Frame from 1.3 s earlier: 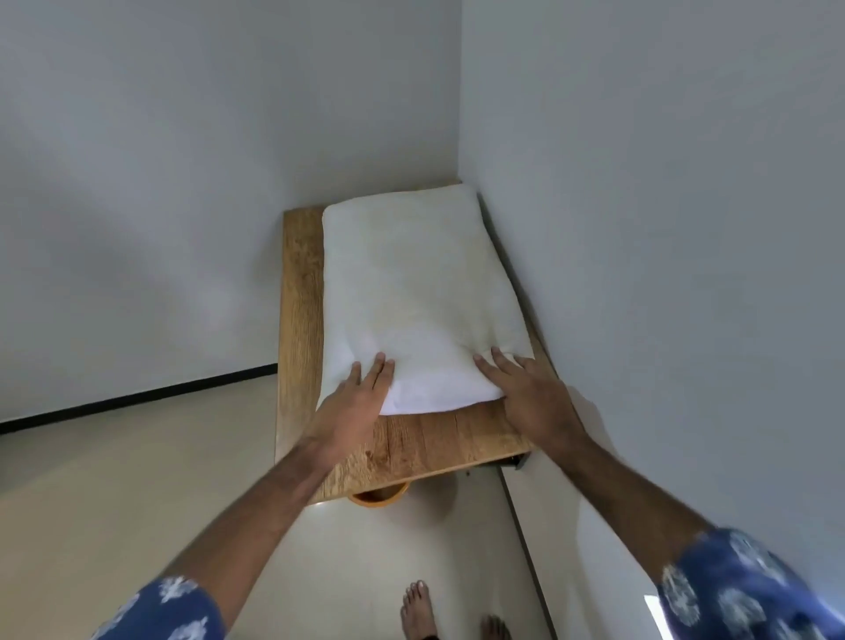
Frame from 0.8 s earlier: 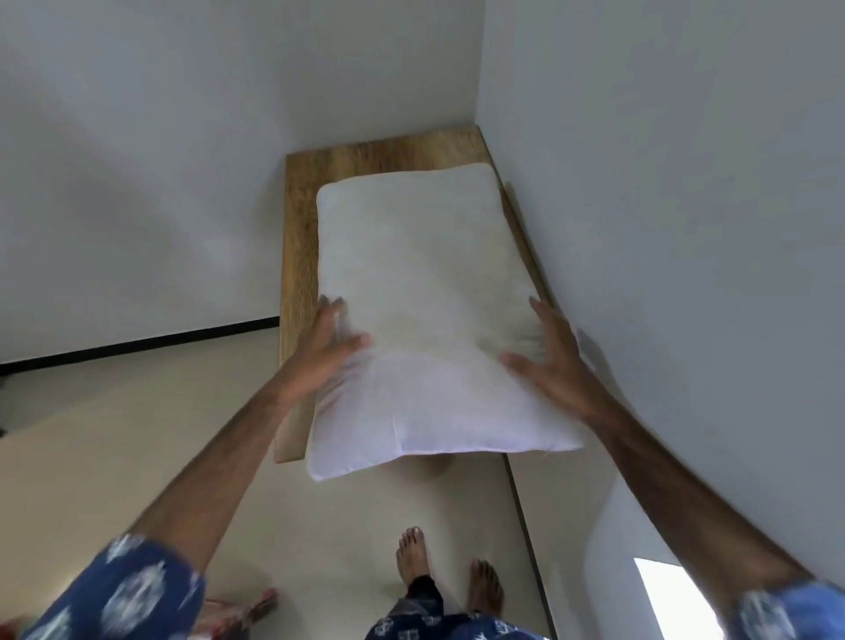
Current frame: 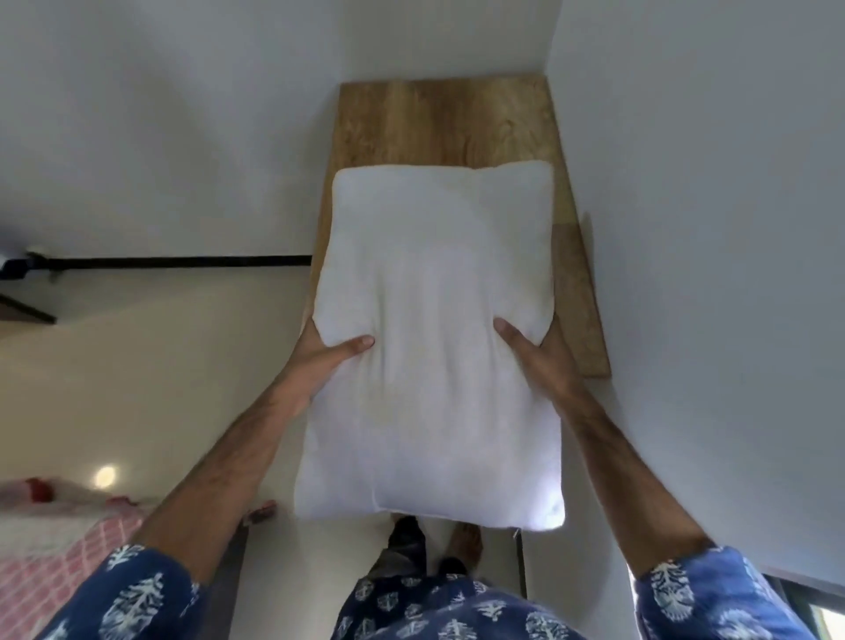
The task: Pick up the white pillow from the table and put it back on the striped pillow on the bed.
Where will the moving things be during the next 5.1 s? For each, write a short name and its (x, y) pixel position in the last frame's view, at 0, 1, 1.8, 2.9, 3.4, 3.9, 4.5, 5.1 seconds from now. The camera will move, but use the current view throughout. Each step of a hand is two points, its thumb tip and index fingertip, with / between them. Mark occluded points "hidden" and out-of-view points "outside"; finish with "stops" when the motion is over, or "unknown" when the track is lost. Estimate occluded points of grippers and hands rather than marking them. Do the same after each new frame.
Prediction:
white pillow: (433, 343) outside hidden hidden hidden hidden hidden hidden
left hand: (374, 340)/(347, 306) outside unknown
right hand: (496, 319)/(526, 301) outside unknown

